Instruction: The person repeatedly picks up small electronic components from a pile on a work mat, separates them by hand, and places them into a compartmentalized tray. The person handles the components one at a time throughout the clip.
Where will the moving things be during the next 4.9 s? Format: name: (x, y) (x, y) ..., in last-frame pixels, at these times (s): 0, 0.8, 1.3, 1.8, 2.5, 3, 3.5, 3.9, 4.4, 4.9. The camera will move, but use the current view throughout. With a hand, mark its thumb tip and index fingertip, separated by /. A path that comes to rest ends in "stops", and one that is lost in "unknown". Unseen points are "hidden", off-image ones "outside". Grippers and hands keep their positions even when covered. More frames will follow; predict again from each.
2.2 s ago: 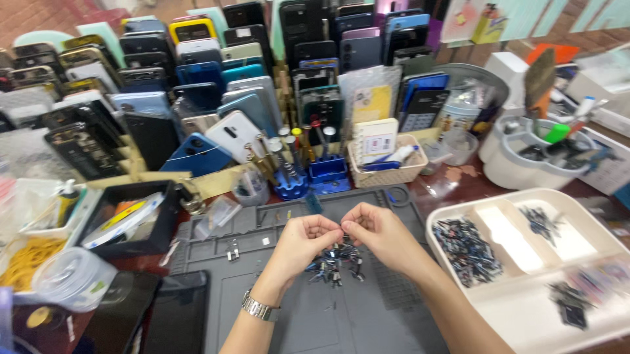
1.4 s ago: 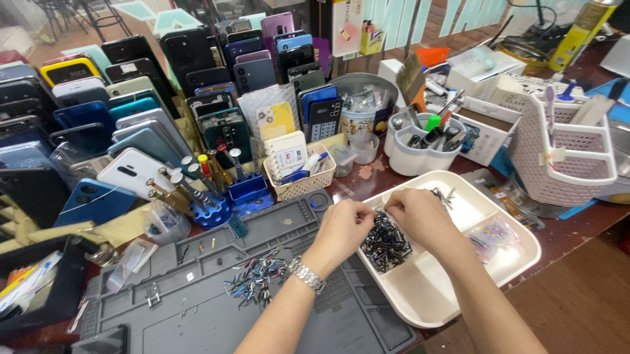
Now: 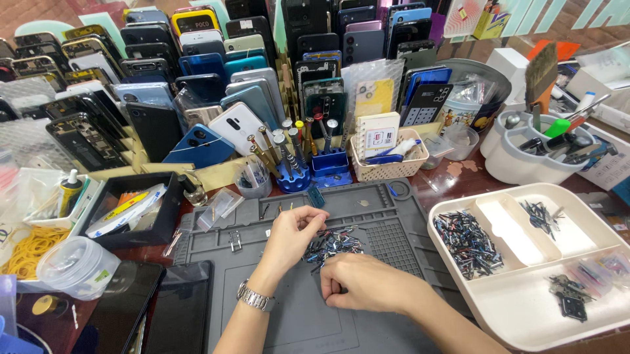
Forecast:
small dark component: hidden (335, 244) (335, 234) (332, 224) (411, 197) (445, 205) hidden hidden hidden hidden
left hand: (323, 217)/(327, 217) (335, 254)/(327, 242) (331, 237)/(328, 237) (327, 227)/(330, 226) (408, 199)/(408, 199) (443, 205)/(435, 204) (357, 213)/(355, 211) (343, 242)/(340, 232) (324, 246)/(324, 237) (321, 254)/(316, 249)
right hand: (334, 303)/(338, 298) (342, 245)/(339, 237) (339, 237)/(343, 233) (339, 224)/(338, 226) (416, 203)/(418, 202) (455, 212)/(454, 209) (399, 226)/(400, 212) (365, 234)/(361, 230) (349, 254)/(347, 244) (332, 254)/(334, 247)

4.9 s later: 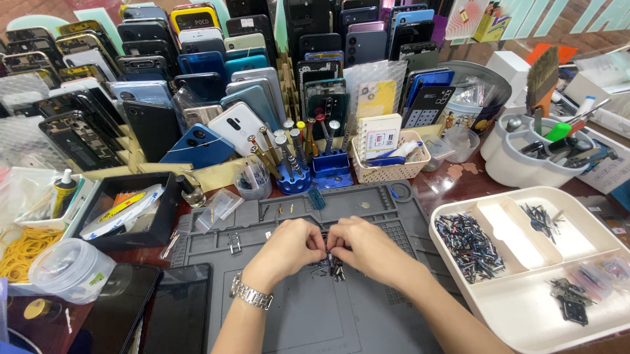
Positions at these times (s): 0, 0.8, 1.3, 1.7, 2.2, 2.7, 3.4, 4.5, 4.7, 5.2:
small dark component: hidden (335, 244) (334, 236) (336, 236) (332, 236) (341, 215) (486, 213) hidden hidden hidden
left hand: (323, 256)/(318, 251) (330, 248)/(326, 247) (327, 239)/(329, 242) (330, 239)/(328, 241) (326, 236)/(322, 237) (336, 213)/(342, 215) (483, 216)/(475, 215) (323, 249)/(319, 243) (323, 253)/(316, 246) (317, 257)/(311, 250)
right hand: (334, 256)/(336, 249) (344, 245)/(343, 241) (340, 238)/(338, 232) (345, 236)/(349, 234) (341, 250)/(347, 244) (344, 216)/(346, 215) (491, 216)/(495, 217) (342, 250)/(339, 241) (336, 253)/(334, 243) (339, 238)/(343, 232)

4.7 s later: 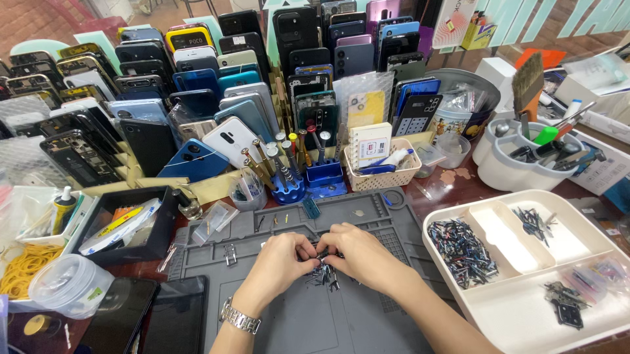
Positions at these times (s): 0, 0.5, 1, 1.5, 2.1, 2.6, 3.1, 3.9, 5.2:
small dark component: hidden (326, 245) (323, 239) (320, 240) (324, 241) (436, 214) (455, 214) hidden hidden
left hand: (317, 264)/(310, 257) (311, 268)/(305, 261) (313, 249)/(314, 251) (317, 246)/(320, 249) (321, 245)/(322, 248) (433, 217)/(427, 219) (435, 220)/(426, 215) (341, 266)/(341, 252) (339, 260)/(336, 253)
right hand: (330, 263)/(327, 253) (331, 249)/(335, 243) (327, 240)/(327, 240) (325, 242)/(323, 243) (327, 242)/(325, 245) (437, 215)/(433, 217) (458, 220)/(462, 211) (363, 254)/(362, 247) (354, 263)/(360, 257)

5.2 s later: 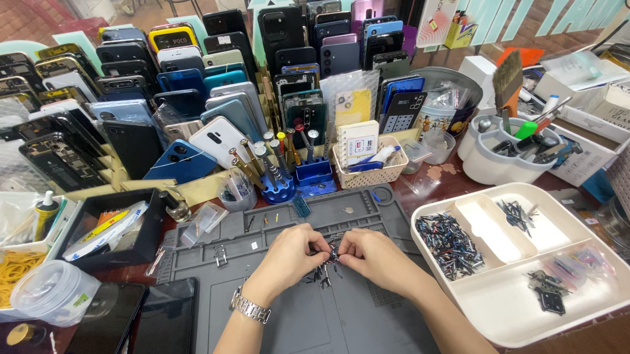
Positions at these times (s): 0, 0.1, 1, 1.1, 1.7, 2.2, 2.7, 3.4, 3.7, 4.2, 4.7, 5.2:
small dark component: (334, 256) (334, 253) (335, 236) (334, 234) (335, 228) (349, 227) (441, 211) hidden hidden hidden hidden hidden
left hand: (327, 259)/(324, 251) (329, 258)/(328, 250) (325, 237)/(326, 238) (328, 238)/(328, 240) (327, 232)/(327, 237) (347, 226)/(347, 231) (437, 212)/(430, 211) (336, 217)/(333, 219) (312, 239)/(309, 238) (294, 239)/(293, 237) (307, 245)/(305, 241) (289, 244)/(289, 237)
right hand: (342, 261)/(348, 255) (342, 255)/(347, 252) (341, 239)/(341, 241) (340, 237)/(341, 238) (343, 231)/(340, 235) (352, 235)/(352, 231) (448, 216)/(448, 209) (360, 241)/(359, 229) (331, 256)/(327, 243) (326, 258)/(329, 251) (325, 254)/(328, 249) (328, 245)/(330, 243)

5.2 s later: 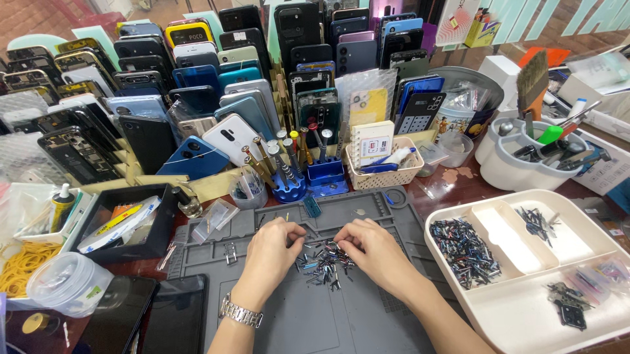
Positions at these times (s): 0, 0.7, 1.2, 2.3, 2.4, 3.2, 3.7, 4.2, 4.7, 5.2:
left hand: (300, 241)/(300, 235) (286, 226)/(284, 223) (290, 230)/(289, 228) (310, 234)/(305, 232) (310, 233)/(305, 230) (300, 252)/(298, 249) (290, 263)/(284, 258) (301, 255)/(301, 248) (308, 259)/(307, 251) (310, 270)/(304, 255)
right hand: (339, 245)/(341, 243) (316, 245)/(307, 234) (315, 243)/(316, 237) (328, 229)/(329, 223) (328, 228)/(330, 223) (320, 248)/(314, 243) (329, 244)/(320, 243) (334, 244)/(325, 243) (343, 240)/(337, 242) (352, 248)/(350, 242)

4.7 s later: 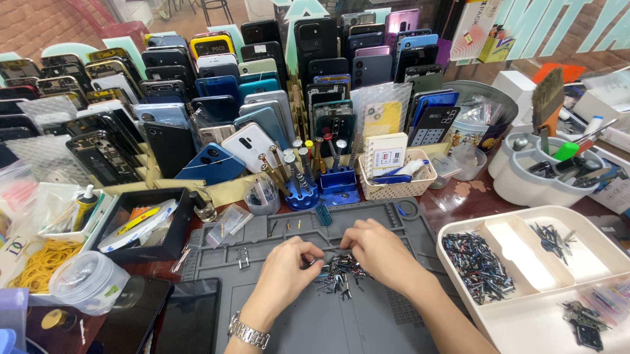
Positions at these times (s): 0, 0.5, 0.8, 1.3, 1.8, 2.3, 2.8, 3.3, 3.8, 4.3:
small dark component: hidden hidden hidden hidden (337, 251) (335, 247) (336, 242) (345, 248) (340, 247) (374, 234)
left hand: (320, 266)/(318, 258) (321, 277)/(316, 263) (328, 277)/(323, 257) (326, 260)/(324, 257) (332, 255)/(333, 251) (330, 253)/(330, 249) (332, 248)/(329, 242) (338, 266)/(335, 262) (338, 249)/(336, 244) (370, 235)/(361, 224)
right hand: (355, 248)/(349, 250) (364, 257)/(362, 251) (354, 274)/(349, 254) (348, 258)/(350, 254) (343, 253)/(346, 252) (343, 250)/(338, 245) (342, 242)/(346, 244) (350, 251)/(353, 249) (344, 252)/(342, 247) (381, 236)/(384, 235)

